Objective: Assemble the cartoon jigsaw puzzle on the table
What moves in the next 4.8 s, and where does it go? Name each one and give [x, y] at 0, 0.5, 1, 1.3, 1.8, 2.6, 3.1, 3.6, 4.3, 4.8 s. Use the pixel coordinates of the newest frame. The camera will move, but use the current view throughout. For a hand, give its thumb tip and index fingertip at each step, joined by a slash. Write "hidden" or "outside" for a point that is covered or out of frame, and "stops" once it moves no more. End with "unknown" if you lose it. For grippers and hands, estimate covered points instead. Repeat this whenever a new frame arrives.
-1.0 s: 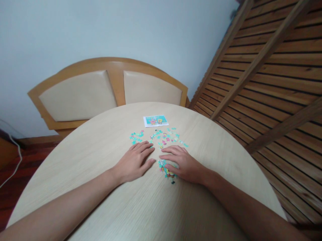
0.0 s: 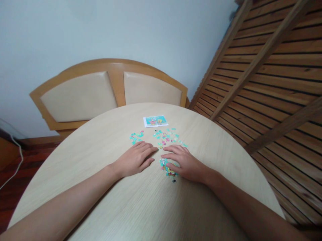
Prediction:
teal and white puzzle piece: [154, 153] [155, 163] [157, 170] [158, 169] [160, 170] hidden hidden hidden hidden hidden
pale green puzzle piece: hidden hidden hidden hidden hidden hidden hidden [180, 145] [177, 150] [161, 157]
left hand: [154, 160]/[159, 151] [155, 165]/[158, 159] [158, 171]/[161, 166] [160, 171]/[162, 166] [162, 173]/[160, 174] [160, 176]/[162, 174] [158, 182]/[164, 175] [158, 190]/[167, 179] [157, 176]/[166, 167] [159, 162]/[162, 156]

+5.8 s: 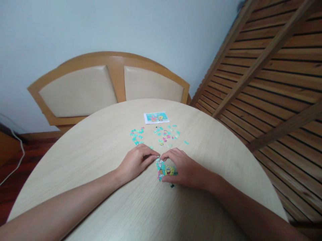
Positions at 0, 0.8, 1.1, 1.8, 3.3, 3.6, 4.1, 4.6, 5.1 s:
left hand: [157, 157]/[160, 158] [157, 159]/[161, 160] [157, 161]/[160, 162] [156, 162]/[161, 160] [158, 181]/[165, 176] [158, 182]/[166, 176] [158, 184]/[166, 176] stops
right hand: [163, 180]/[161, 162] [162, 182]/[158, 164] [162, 182]/[159, 165] [164, 153]/[162, 148] [168, 152]/[164, 158] [166, 155]/[164, 152] [164, 154]/[162, 151] [167, 156]/[165, 154] [167, 157]/[164, 158]

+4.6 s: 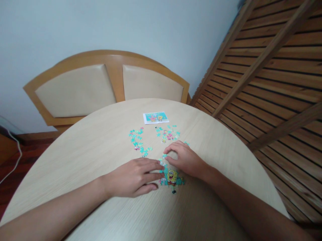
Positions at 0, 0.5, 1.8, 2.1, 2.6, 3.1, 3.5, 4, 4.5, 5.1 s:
partly assembled cartoon puzzle: [171, 177] [171, 177] [171, 176] [169, 170] [168, 167] stops
puzzle piece with black patch: [156, 127] [156, 127] [156, 127] [156, 127] [156, 127] [156, 127] [156, 127] [156, 127] [156, 127] [162, 137]
left hand: [158, 189]/[166, 179] [158, 188]/[166, 179] [158, 188]/[166, 178] [157, 183]/[165, 173] [155, 169]/[159, 161] [147, 157]/[149, 151] [144, 151]/[144, 142] [138, 144]/[138, 137] [154, 166]/[162, 159] [148, 156]/[152, 154]
right hand: [167, 157]/[165, 155] [166, 158]/[164, 160] [165, 160]/[165, 161] [174, 148]/[171, 144] [172, 147]/[168, 141] [174, 147]/[171, 143] [173, 147]/[170, 138] [171, 150]/[165, 145] [167, 149]/[162, 142] [153, 141]/[150, 132]

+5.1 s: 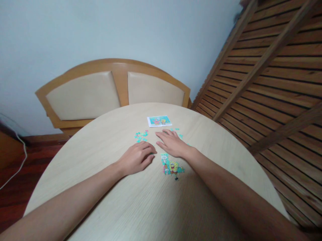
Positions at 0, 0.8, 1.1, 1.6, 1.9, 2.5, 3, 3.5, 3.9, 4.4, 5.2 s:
partly assembled cartoon puzzle: [172, 167] [175, 173] [170, 166] [168, 158] [169, 159] [168, 159] [168, 159] [168, 159] [169, 161] [169, 161] [171, 164]
puzzle piece with black patch: [166, 140] [177, 156] [178, 157] [175, 169] [173, 178] [172, 177] [168, 171] [168, 170] [168, 170] [169, 172] [170, 174]
left hand: [153, 156]/[157, 155] [159, 177]/[170, 172] [162, 179]/[170, 172] [160, 173]/[169, 163] [160, 174]/[168, 165] [160, 173]/[167, 165] [160, 174]/[167, 166] [160, 174]/[166, 166] [159, 176]/[168, 170] [161, 182]/[170, 170] [162, 185]/[173, 171]
right hand: [157, 143]/[154, 134] [177, 159]/[173, 156] [179, 158]/[177, 158] [180, 176]/[175, 180] [176, 180]/[171, 180] [173, 182]/[174, 176] [170, 175]/[169, 170] [168, 173]/[168, 169] [179, 159]/[175, 161] [177, 164]/[171, 162] [193, 144]/[191, 143]

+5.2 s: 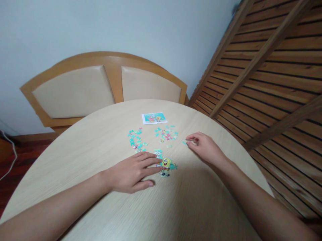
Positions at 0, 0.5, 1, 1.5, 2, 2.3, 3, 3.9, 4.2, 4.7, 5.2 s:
whitish patterned puzzle piece: hidden hidden hidden [139, 151] [147, 163] [150, 166] [150, 166] [158, 174] stops
left hand: [154, 186]/[166, 170] [153, 172]/[160, 167] [143, 154]/[146, 153] [138, 151]/[139, 151] [145, 163]/[148, 164] [151, 168]/[153, 167] [149, 168]/[151, 164] [158, 177]/[158, 172] [160, 177]/[159, 175] [159, 177]/[162, 177] [162, 179]/[162, 176]
right hand: [188, 142]/[186, 140] [185, 144]/[183, 144] [171, 166]/[166, 156] [171, 178]/[163, 160] [171, 178]/[163, 160] unknown

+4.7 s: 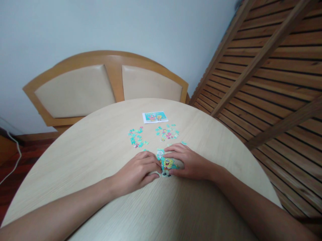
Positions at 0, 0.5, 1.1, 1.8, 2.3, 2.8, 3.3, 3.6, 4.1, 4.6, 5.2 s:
pink and purple puzzle piece: [136, 146] [136, 146] [136, 146] [136, 146] [136, 146] [136, 147] [136, 148] [138, 155] [150, 163] [150, 165] [155, 164]
left hand: [160, 176]/[163, 176] [162, 177]/[163, 175] [163, 179]/[165, 174] [156, 177]/[160, 175] [156, 181]/[162, 176] [148, 159]/[151, 156] [136, 148]/[137, 149] [138, 154]/[138, 157] [150, 164]/[153, 162] [151, 164]/[153, 161] [155, 166]/[158, 162]
right hand: [169, 174]/[163, 158] [169, 173]/[162, 158] [169, 174]/[163, 158] [169, 174]/[162, 158] [169, 170]/[163, 156] [170, 161]/[165, 150] [170, 175]/[163, 160] stops

